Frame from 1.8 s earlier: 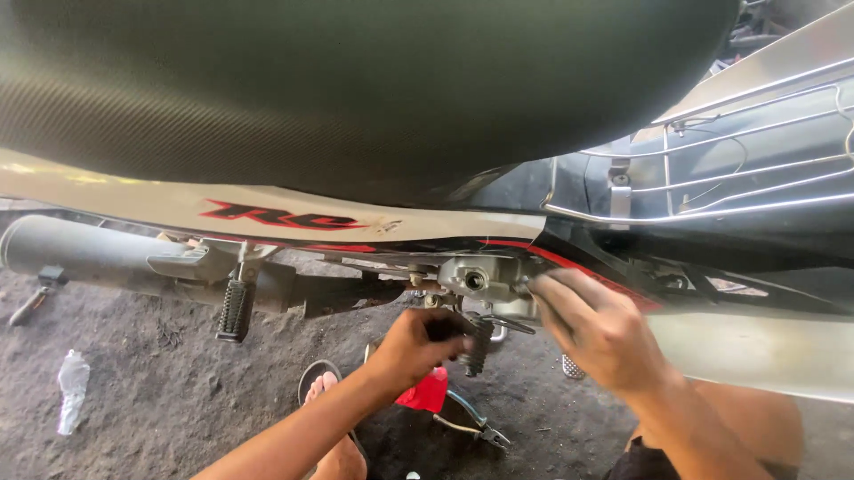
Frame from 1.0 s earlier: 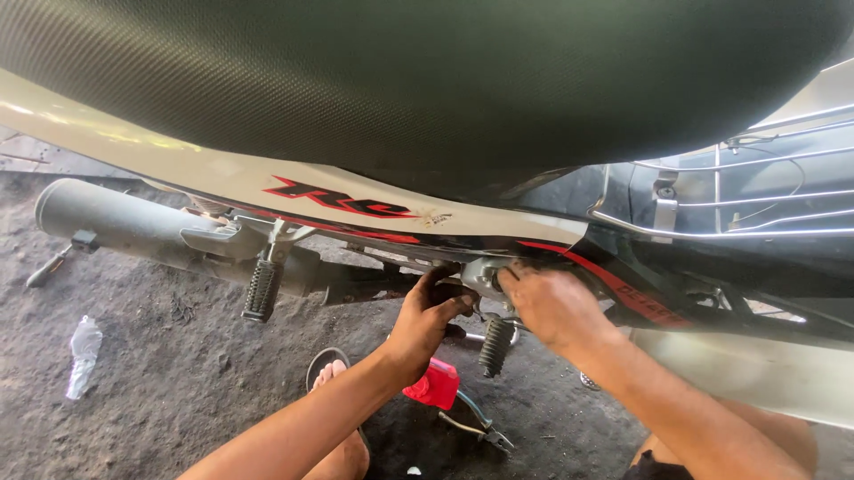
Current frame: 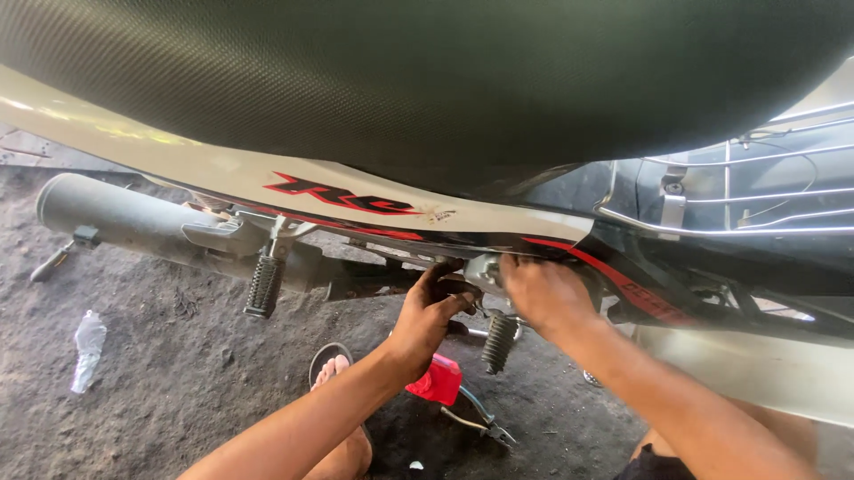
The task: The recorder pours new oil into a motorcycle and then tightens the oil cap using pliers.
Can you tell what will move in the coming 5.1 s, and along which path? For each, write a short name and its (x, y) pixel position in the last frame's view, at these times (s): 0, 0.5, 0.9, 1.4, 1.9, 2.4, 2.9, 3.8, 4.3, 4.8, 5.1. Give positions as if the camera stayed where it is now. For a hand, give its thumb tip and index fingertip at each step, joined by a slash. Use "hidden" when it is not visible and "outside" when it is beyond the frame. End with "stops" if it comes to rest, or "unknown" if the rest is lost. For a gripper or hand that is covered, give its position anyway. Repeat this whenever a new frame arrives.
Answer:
pliers with green and yellow handles: (480, 419) (480, 419) (480, 419) (480, 419) (480, 419) (464, 412) (466, 434) (546, 287) (535, 283) stops
left hand: (469, 296)/(465, 265) (468, 296)/(463, 265) (467, 295)/(462, 264) (466, 294)/(464, 263) (462, 294)/(460, 261) (462, 287)/(457, 258) (422, 267)/(423, 260) (462, 323)/(467, 323) (461, 321)/(470, 318) stops
right hand: (514, 280)/(517, 275) (509, 280)/(516, 270) (513, 285)/(513, 270) (518, 284)/(509, 265) (499, 313)/(508, 299) (477, 436)/(479, 402) (484, 454)/(472, 419) (559, 302)/(517, 273) (537, 295)/(501, 279) (515, 319)/(497, 293) (501, 308)/(493, 287)

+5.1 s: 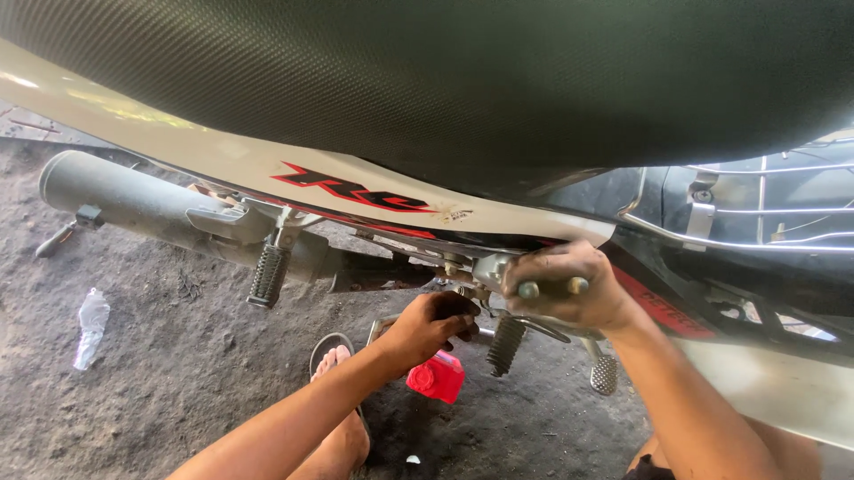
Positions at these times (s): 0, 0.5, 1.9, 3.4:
pliers with green and yellow handles: (547, 285) (527, 291) (485, 304) (536, 302)
right hand: (514, 314)/(507, 292) (494, 282)/(499, 272) (493, 272)/(500, 262) (578, 295)/(568, 261)

